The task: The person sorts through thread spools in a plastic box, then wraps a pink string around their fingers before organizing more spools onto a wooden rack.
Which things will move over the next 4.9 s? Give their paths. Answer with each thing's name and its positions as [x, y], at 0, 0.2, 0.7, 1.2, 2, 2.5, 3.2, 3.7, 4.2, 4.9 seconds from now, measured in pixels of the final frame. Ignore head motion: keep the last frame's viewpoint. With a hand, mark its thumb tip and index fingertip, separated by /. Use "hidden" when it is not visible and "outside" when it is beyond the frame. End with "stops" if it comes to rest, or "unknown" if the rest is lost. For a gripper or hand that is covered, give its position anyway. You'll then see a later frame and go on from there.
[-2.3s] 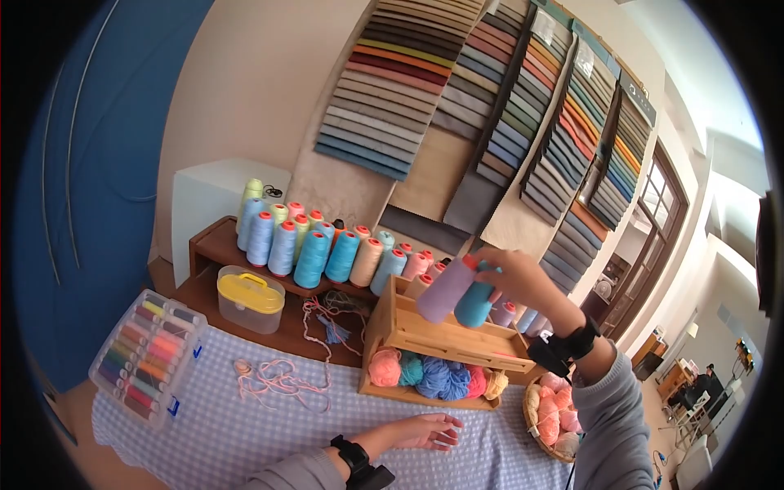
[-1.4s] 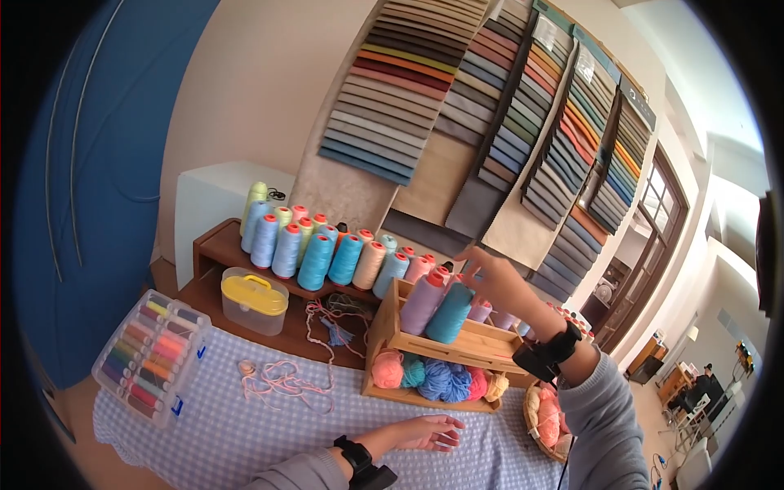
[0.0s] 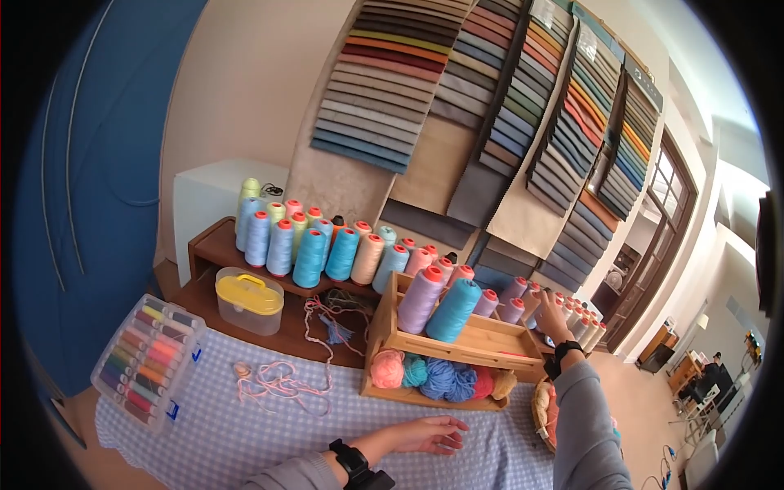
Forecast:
peach thread spool: hidden hidden [551, 266] [490, 315] [481, 318] stops
dusty pink thread spool: hidden hidden [548, 314] [548, 314] [548, 314] [548, 314] [548, 314] [548, 314] [550, 311] [532, 325]
left hand: [455, 428]/[467, 430] [455, 427]/[466, 429] [455, 428]/[466, 431] [445, 411]/[455, 409] [433, 399]/[442, 400] [433, 399]/[441, 399] [436, 403]/[443, 403] stops
right hand: [537, 314]/[537, 291] [539, 308]/[537, 297] [567, 271]/[569, 257] [514, 313]/[513, 295] [520, 304]/[516, 289] [552, 294]/[549, 282] [560, 320]/[561, 297] [563, 317]/[565, 297] [563, 313]/[565, 298] [552, 319]/[551, 309]

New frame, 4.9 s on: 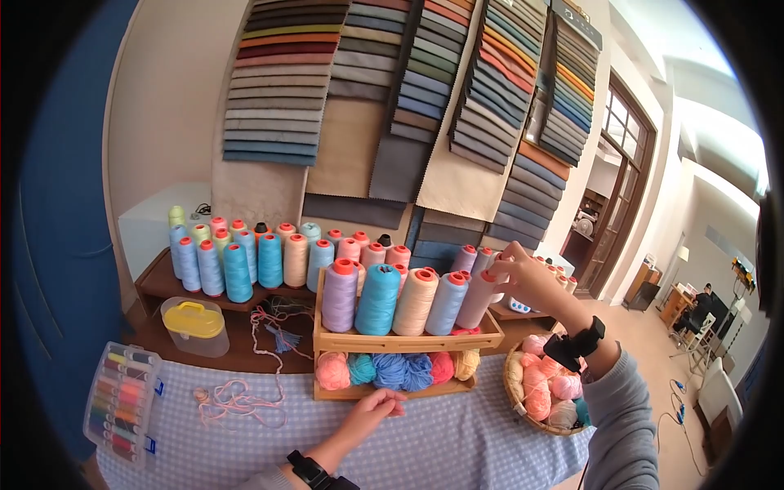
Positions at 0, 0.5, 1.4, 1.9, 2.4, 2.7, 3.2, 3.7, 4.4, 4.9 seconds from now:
white thread spool: [497, 292] [496, 296] [498, 299] [497, 302] [499, 301] [509, 286] [510, 302] [503, 303] [553, 265] [513, 277]
right hand: [499, 289]/[495, 279] [492, 288]/[488, 277] [514, 282]/[502, 257] [508, 288]/[504, 254] [495, 322]/[499, 292] [500, 300]/[503, 281] [515, 308]/[516, 295] [510, 297]/[515, 279] [571, 266]/[549, 269] [501, 284]/[505, 276]

